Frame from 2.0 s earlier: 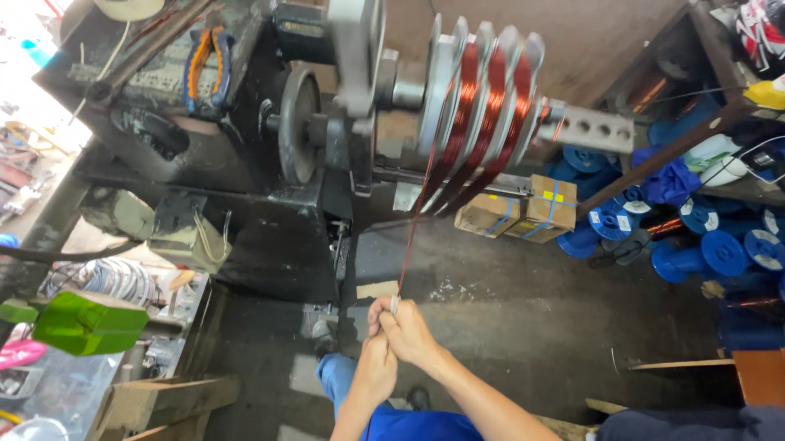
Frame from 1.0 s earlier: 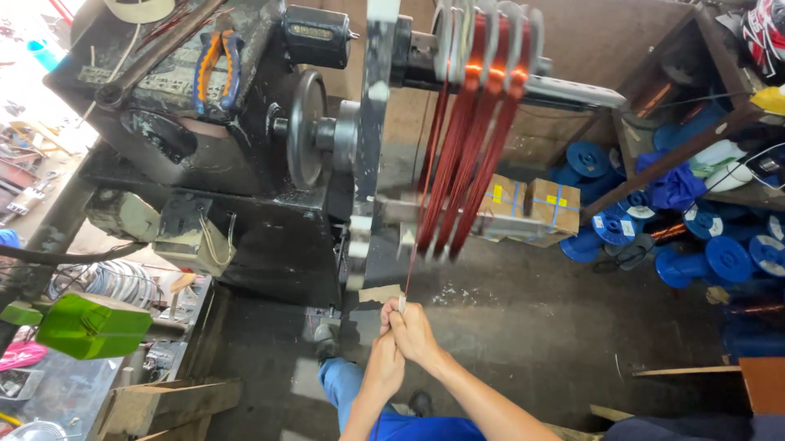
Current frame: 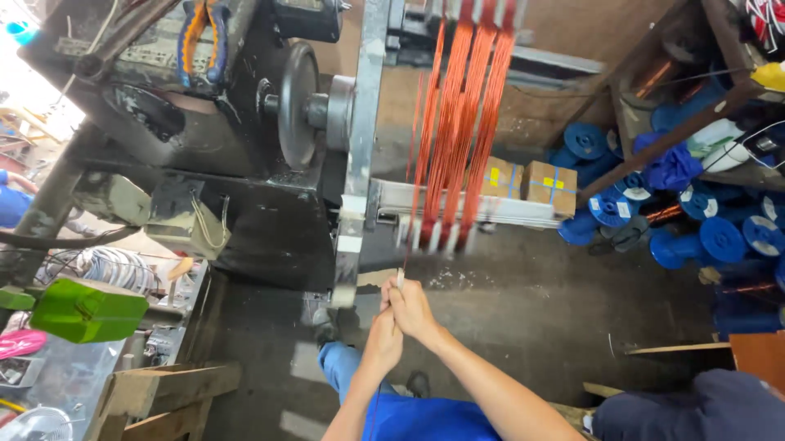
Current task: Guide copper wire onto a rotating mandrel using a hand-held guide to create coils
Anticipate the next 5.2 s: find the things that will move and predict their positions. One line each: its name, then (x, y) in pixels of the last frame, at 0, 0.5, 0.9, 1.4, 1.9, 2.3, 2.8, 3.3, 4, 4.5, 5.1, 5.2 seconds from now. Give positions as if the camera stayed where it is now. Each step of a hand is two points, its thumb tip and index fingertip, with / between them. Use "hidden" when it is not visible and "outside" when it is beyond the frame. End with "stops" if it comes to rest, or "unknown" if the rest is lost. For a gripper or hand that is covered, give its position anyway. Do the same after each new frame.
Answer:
copper wire strand: (405, 257) (401, 267) (401, 261) (401, 265) (399, 269) (401, 252) (400, 254) (398, 264) (405, 240) (407, 240) (401, 246) (401, 267)
left hand: (403, 316)/(409, 323) (401, 314)/(404, 323) (397, 313)/(404, 318) (401, 311)/(406, 315) (401, 310)/(403, 296) (397, 318)/(401, 325) (395, 318)/(399, 324) (397, 315)/(403, 315) (396, 323)/(399, 331) (398, 318)/(400, 330) (398, 309)/(401, 324) (399, 309)/(406, 316)

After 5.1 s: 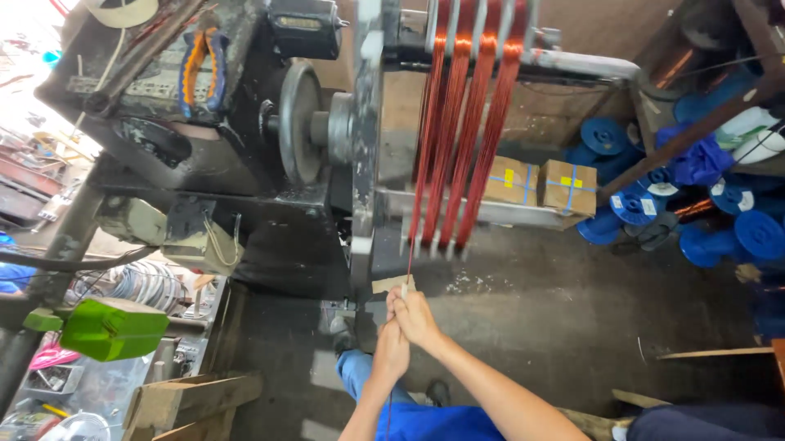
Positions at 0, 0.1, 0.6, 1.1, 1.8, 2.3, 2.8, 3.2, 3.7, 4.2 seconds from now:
small white wire guide tube: (404, 292) (405, 294) (406, 297) (407, 287) (407, 280) (407, 278) (405, 322) (406, 314) stops
copper wire strand: (411, 257) (411, 279) (411, 282) (411, 269) (411, 264) (418, 239) (410, 296) (421, 258) (410, 281) (417, 263)
left hand: (409, 322)/(413, 336) (411, 321)/(418, 328) (413, 322)/(420, 318) (412, 316)/(417, 317) (409, 306)/(420, 300) (407, 315)/(414, 322) (411, 351)/(418, 361) (410, 343)/(418, 346) stops
right hand: (398, 306)/(390, 312) (399, 305)/(394, 314) (399, 305)/(393, 316) (403, 296)/(396, 305) (398, 286)/(393, 299) (398, 294)/(392, 302) (400, 332)/(393, 340) (400, 325)/(394, 333) stops

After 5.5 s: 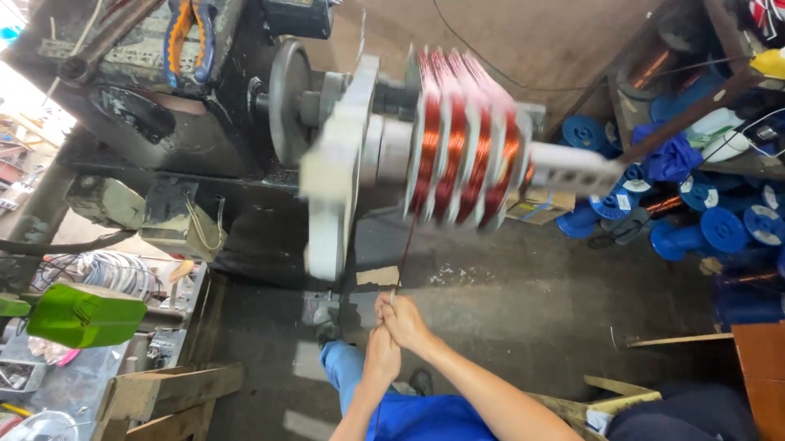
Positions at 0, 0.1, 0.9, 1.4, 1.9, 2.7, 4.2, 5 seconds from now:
small white wire guide tube: (392, 298) (393, 295) (394, 291) (395, 281) (396, 268) (395, 267) (395, 267) (397, 258)
copper wire strand: (405, 254) (407, 244) (409, 243) (401, 263) (403, 239) (402, 241) (403, 233) (402, 234)
left hand: (399, 327)/(403, 333) (399, 327)/(402, 334) (399, 320)/(403, 327) (401, 311)/(406, 313) (398, 299)/(403, 310) (397, 297)/(403, 306) stops
right hand: (387, 310)/(381, 317) (388, 309)/(382, 316) (389, 305)/(383, 312) (390, 294)/(387, 302) (391, 284)/(385, 290) (389, 281)/(385, 290) (389, 281)/(383, 289) (389, 276)/(384, 283)

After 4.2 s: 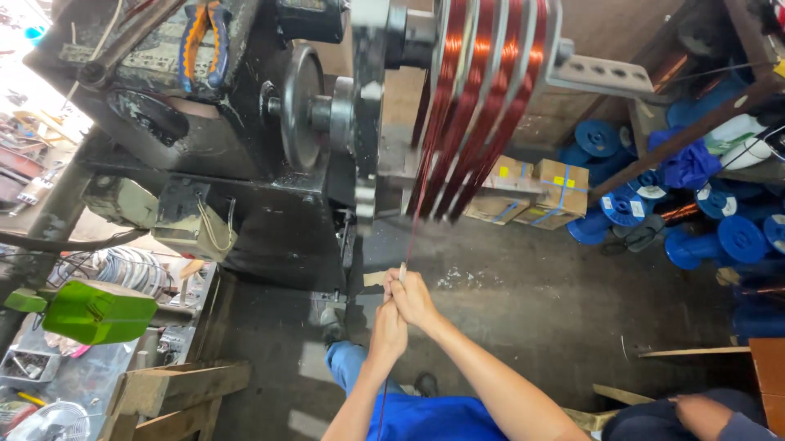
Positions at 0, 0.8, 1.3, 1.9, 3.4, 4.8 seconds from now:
small white wire guide tube: (402, 272) (404, 264) (405, 274) (409, 297) (406, 277) (406, 281)
left hand: (404, 303)/(410, 312) (405, 299)/(410, 309) (405, 307)/(409, 318) (410, 327)/(414, 335) (407, 310)/(413, 319) (409, 311)/(414, 319)
right hand: (396, 286)/(389, 294) (395, 282)/(390, 288) (396, 290)/(390, 297) (401, 310)/(393, 317) (398, 294)/(391, 301) (398, 294)/(393, 304)

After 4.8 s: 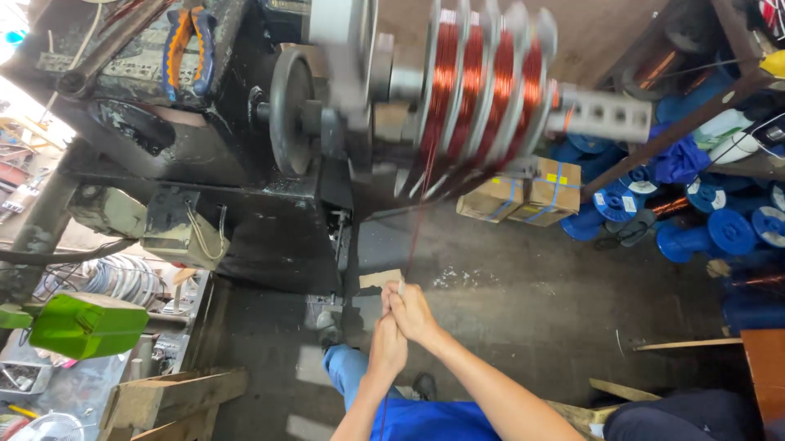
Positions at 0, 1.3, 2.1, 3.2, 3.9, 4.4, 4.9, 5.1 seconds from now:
copper wire strand: (413, 243) (419, 239) (413, 243) (406, 266) (405, 259) (418, 230) (402, 273) (411, 262)
left hand: (405, 317)/(410, 325) (407, 327)/(411, 333) (404, 317)/(410, 324) (408, 310)/(413, 318) (407, 303)/(414, 307) (407, 309)/(414, 316) stops

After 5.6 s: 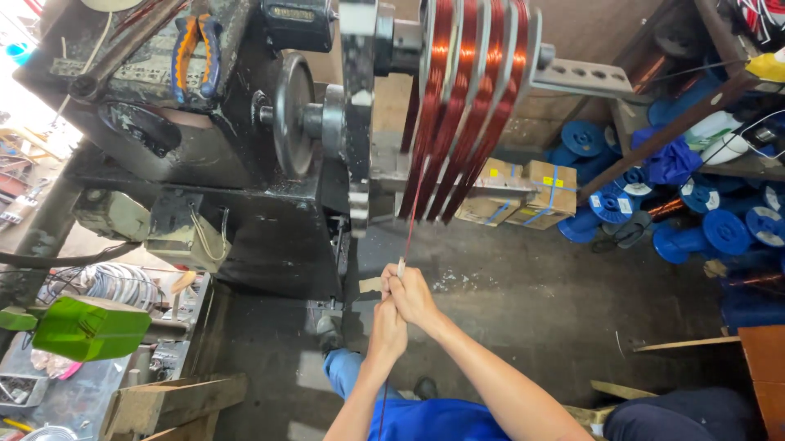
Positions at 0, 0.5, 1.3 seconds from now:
small white wire guide tube: (401, 267) (401, 288) (401, 288)
copper wire strand: (410, 233) (406, 270) (404, 271)
left hand: (405, 301)/(411, 309) (405, 315)/(413, 317) (404, 318)/(411, 325)
right hand: (394, 284)/(389, 292) (397, 300)/(390, 308) (394, 301)/(385, 308)

